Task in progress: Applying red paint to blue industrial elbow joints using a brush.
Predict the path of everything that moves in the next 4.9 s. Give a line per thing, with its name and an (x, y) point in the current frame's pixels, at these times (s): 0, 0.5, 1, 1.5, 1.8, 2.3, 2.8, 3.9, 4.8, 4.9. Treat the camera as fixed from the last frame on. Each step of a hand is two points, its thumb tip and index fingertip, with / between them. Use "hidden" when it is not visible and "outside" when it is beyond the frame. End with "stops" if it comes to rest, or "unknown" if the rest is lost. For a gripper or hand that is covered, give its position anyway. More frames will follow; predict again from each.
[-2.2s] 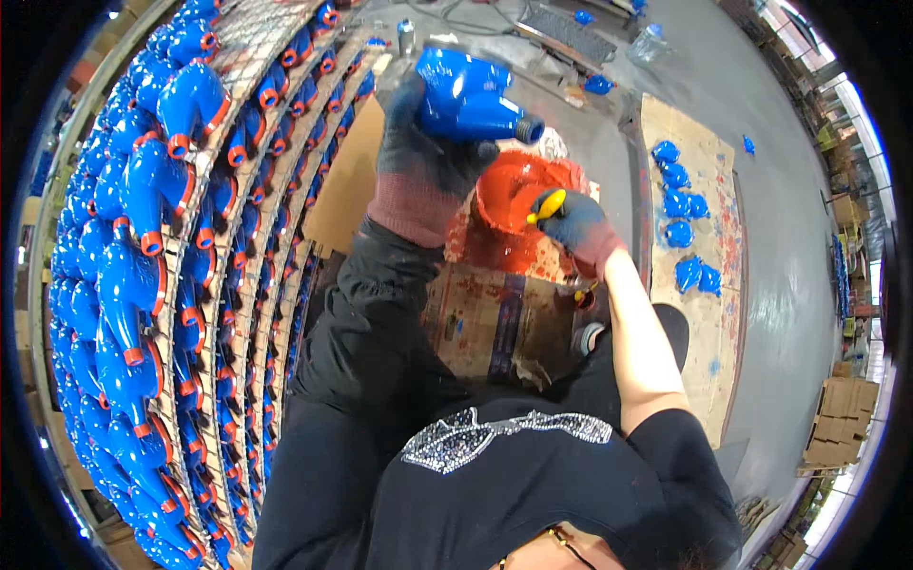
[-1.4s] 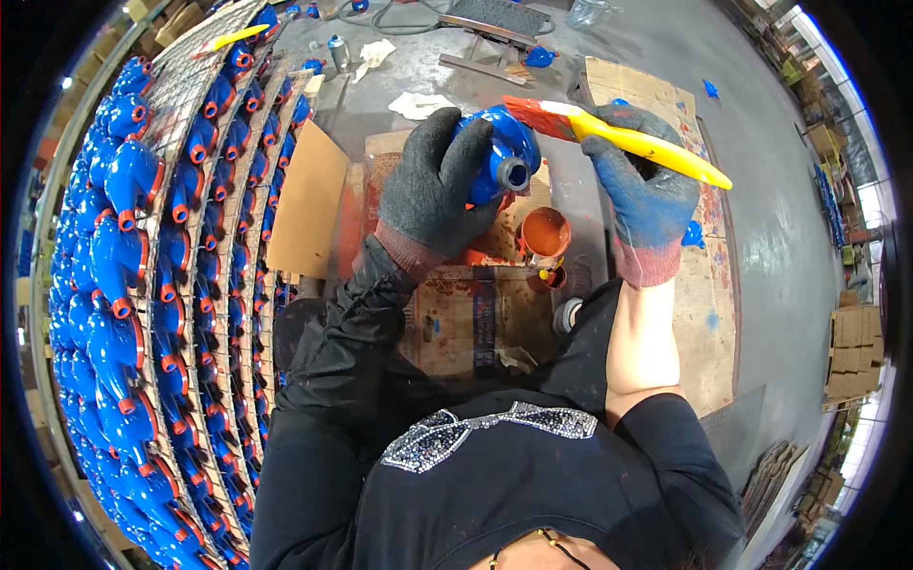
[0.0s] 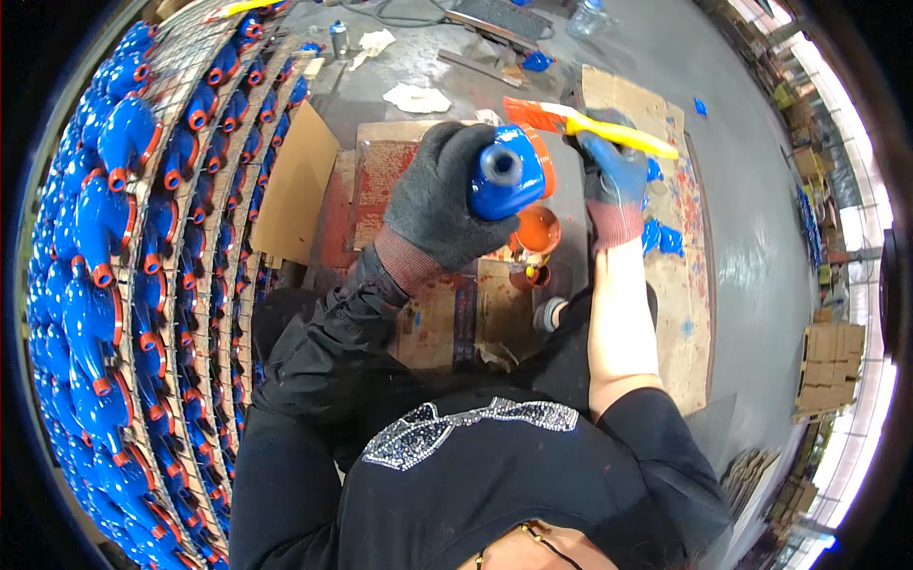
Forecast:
yellow-handled paintbrush: (588, 127) (599, 142) (598, 163) (578, 150) (584, 131) (509, 153) (489, 182) (585, 144) (559, 143) (573, 136)
blue metal pipe joint: (511, 171) (512, 174) (466, 132) (437, 126) (435, 121) (424, 113) (403, 140) (467, 188) (445, 124) (424, 112)
left hand: (502, 214)/(487, 130) (490, 207)/(515, 152) (490, 165)/(447, 108) (376, 108)/(452, 107) (376, 111)/(461, 107) (388, 118)/(446, 105) (379, 110)/(399, 100) (480, 162)/(475, 148) (348, 111)/(433, 94) (315, 123)/(406, 82)
right hand: (586, 136)/(588, 114) (575, 144)/(584, 134) (572, 168)/(584, 147) (570, 169)/(593, 151) (582, 151)/(600, 131) (486, 171)/(484, 158) (482, 200)/(476, 190) (578, 157)/(586, 133) (546, 151)/(547, 130) (565, 147)/(569, 123)

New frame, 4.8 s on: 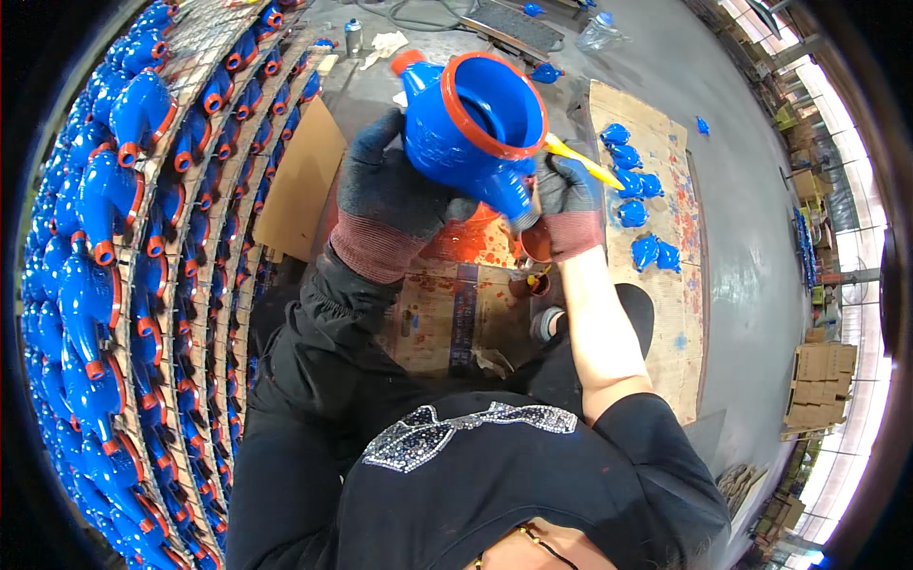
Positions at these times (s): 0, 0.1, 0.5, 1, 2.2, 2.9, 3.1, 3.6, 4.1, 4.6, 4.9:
yellow-handled paintbrush: (571, 155) (585, 149) (624, 138) (608, 150) (568, 165) (556, 206) (552, 244) (492, 267) (532, 232) (491, 179) (514, 162)
blue metal pipe joint: (471, 128) (452, 114) (476, 170) (508, 190) (468, 164) (436, 160) (451, 174) (428, 213) (238, 390) outside (336, 557)
left hand: (377, 106)/(459, 98) (345, 114)/(436, 83) (473, 137)/(477, 121) (488, 218)/(504, 158) (455, 157)/(487, 131) (423, 122)/(423, 92) (477, 164)/(420, 93) (466, 200)/(411, 124) (245, 357)/(224, 282) (285, 494)/(285, 481) (329, 509)/(330, 501)
right hand: (557, 162)/(559, 142) (576, 159)/(582, 136) (635, 153)/(634, 133) (595, 156)/(604, 136) (562, 169)/(564, 151) (550, 208)/(548, 196) (537, 258)/(534, 226) (478, 308)/(461, 264) (515, 250)/(510, 234) (475, 192)/(471, 176) (493, 173)/(496, 155)

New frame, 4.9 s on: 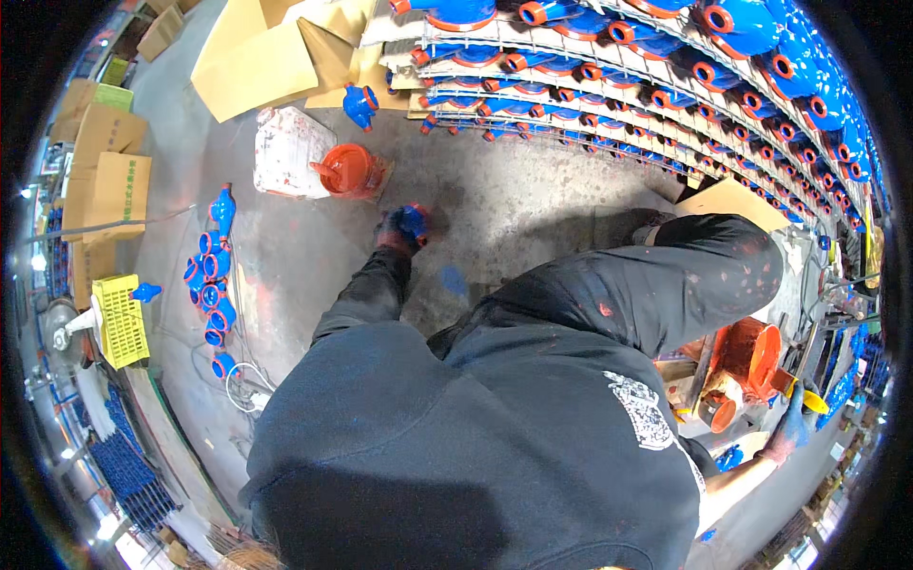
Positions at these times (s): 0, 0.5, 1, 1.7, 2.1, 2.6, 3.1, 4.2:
yellow-handled paintbrush: (803, 395) (801, 403) (792, 415) (802, 397) (815, 391) (825, 395) (822, 412) (803, 451)
blue metal pipe joint: (412, 224) (343, 244) (340, 260) (340, 260) (333, 263) (341, 264) (343, 261) (415, 142)
left hand: (413, 205)/(421, 206) (360, 228)/(357, 228) (406, 212)/(402, 209) (422, 247)/(421, 243) (346, 268)/(350, 275) (336, 261)/(320, 262) (344, 257)/(332, 261) (400, 141)/(399, 150)
right hand: (801, 384)/(804, 383) (800, 394)/(802, 392) (792, 407)/(795, 404) (800, 386)/(802, 384) (812, 382)/(815, 378) (822, 388)/(825, 385) (817, 404)/(819, 403) (802, 444)/(808, 441)

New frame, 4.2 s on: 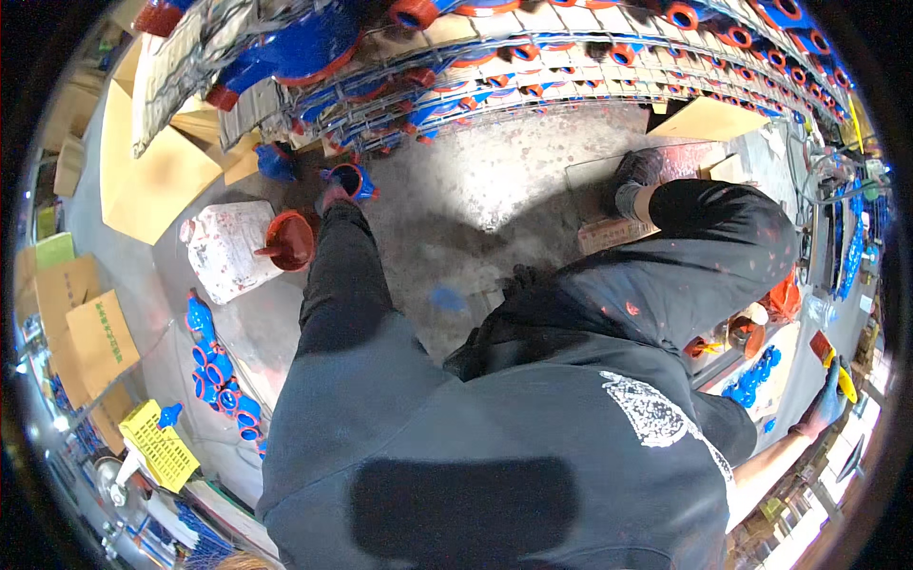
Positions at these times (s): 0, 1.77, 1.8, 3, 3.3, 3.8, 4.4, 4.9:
yellow-handled paintbrush: (837, 370) (686, 422) (685, 419) (845, 377) (832, 345) (773, 276) (841, 358) (848, 383)
blue metal pipe joint: hidden (700, 415) (698, 415) (820, 367) (854, 309) (874, 267) (856, 283) (834, 330)
left hand: (334, 177)/(338, 185) (832, 316)/(815, 334) (831, 305)/(814, 323) (824, 376)/(822, 370) (868, 293)/(859, 307) unknown
right hand: (836, 365)/(840, 358) (691, 410)/(689, 415) (689, 407)/(687, 411) (839, 364)/(847, 365) (833, 330)/(838, 325) (766, 274)/(769, 268) (839, 354)/(844, 357) (846, 372)/(853, 376)

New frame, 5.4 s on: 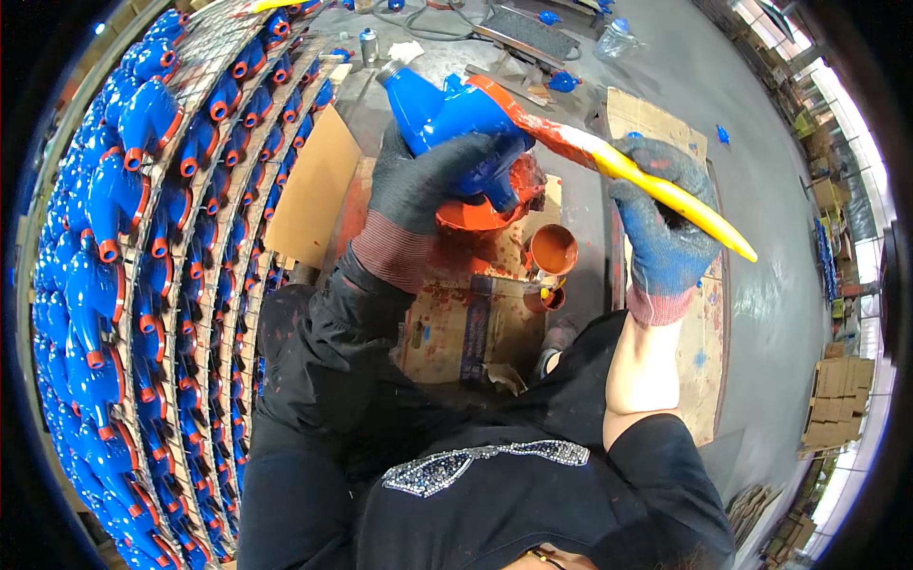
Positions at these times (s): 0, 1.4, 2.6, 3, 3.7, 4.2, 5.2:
yellow-handled paintbrush: (628, 170) (586, 146) (519, 172) (499, 201) (595, 150) (607, 163) (598, 149)
blue metal pipe joint: (459, 133) (476, 173) (415, 133) (415, 161) (488, 190) (491, 195) (498, 199)
left hand: (489, 145)/(457, 103) (472, 209)/(459, 144) (316, 123)/(399, 95) (362, 122)/(419, 113) (489, 219)/(472, 154) (508, 207)/(483, 153) (446, 155)/(492, 155)
right hand: (611, 181)/(636, 156) (563, 160)/(575, 132) (492, 186)/(488, 176) (495, 220)/(491, 212) (579, 153)/(584, 132) (593, 176)/(601, 149) (607, 161)/(609, 134)

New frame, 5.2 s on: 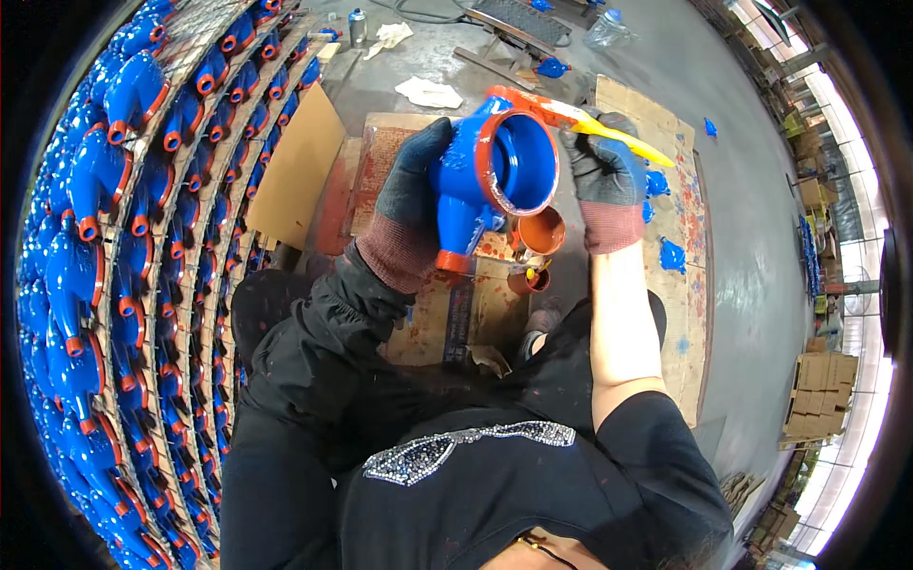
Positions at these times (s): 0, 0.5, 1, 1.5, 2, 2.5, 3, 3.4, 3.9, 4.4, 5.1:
yellow-handled paintbrush: (592, 128) (603, 129) (559, 167) (548, 182) (472, 231) (574, 180) (562, 153) (536, 145) (593, 152) (699, 224) (661, 243)
blue metal pipe joint: (492, 171) (477, 139) (453, 137) (415, 119) (422, 112) (281, 37) outside hidden hidden hidden hidden
left hand: (442, 125)/(487, 128) (501, 159)/(457, 106) (426, 110)/(457, 99) (382, 105)/(419, 99) (376, 92)/(429, 89) (290, 28)/(285, 9) outside (253, 18)/(250, 6) outside (621, 204)/(609, 181) (584, 190)/(575, 178)
right hand: (601, 141)/(603, 115) (579, 128)/(592, 121) (541, 177)/(549, 153) (537, 204)/(543, 184) (477, 253)/(461, 238) (564, 203)/(569, 179) (555, 163)/(557, 140) (540, 157)/(534, 132) (595, 163)/(595, 142) (699, 218)/(699, 203) (653, 242)/(658, 237)

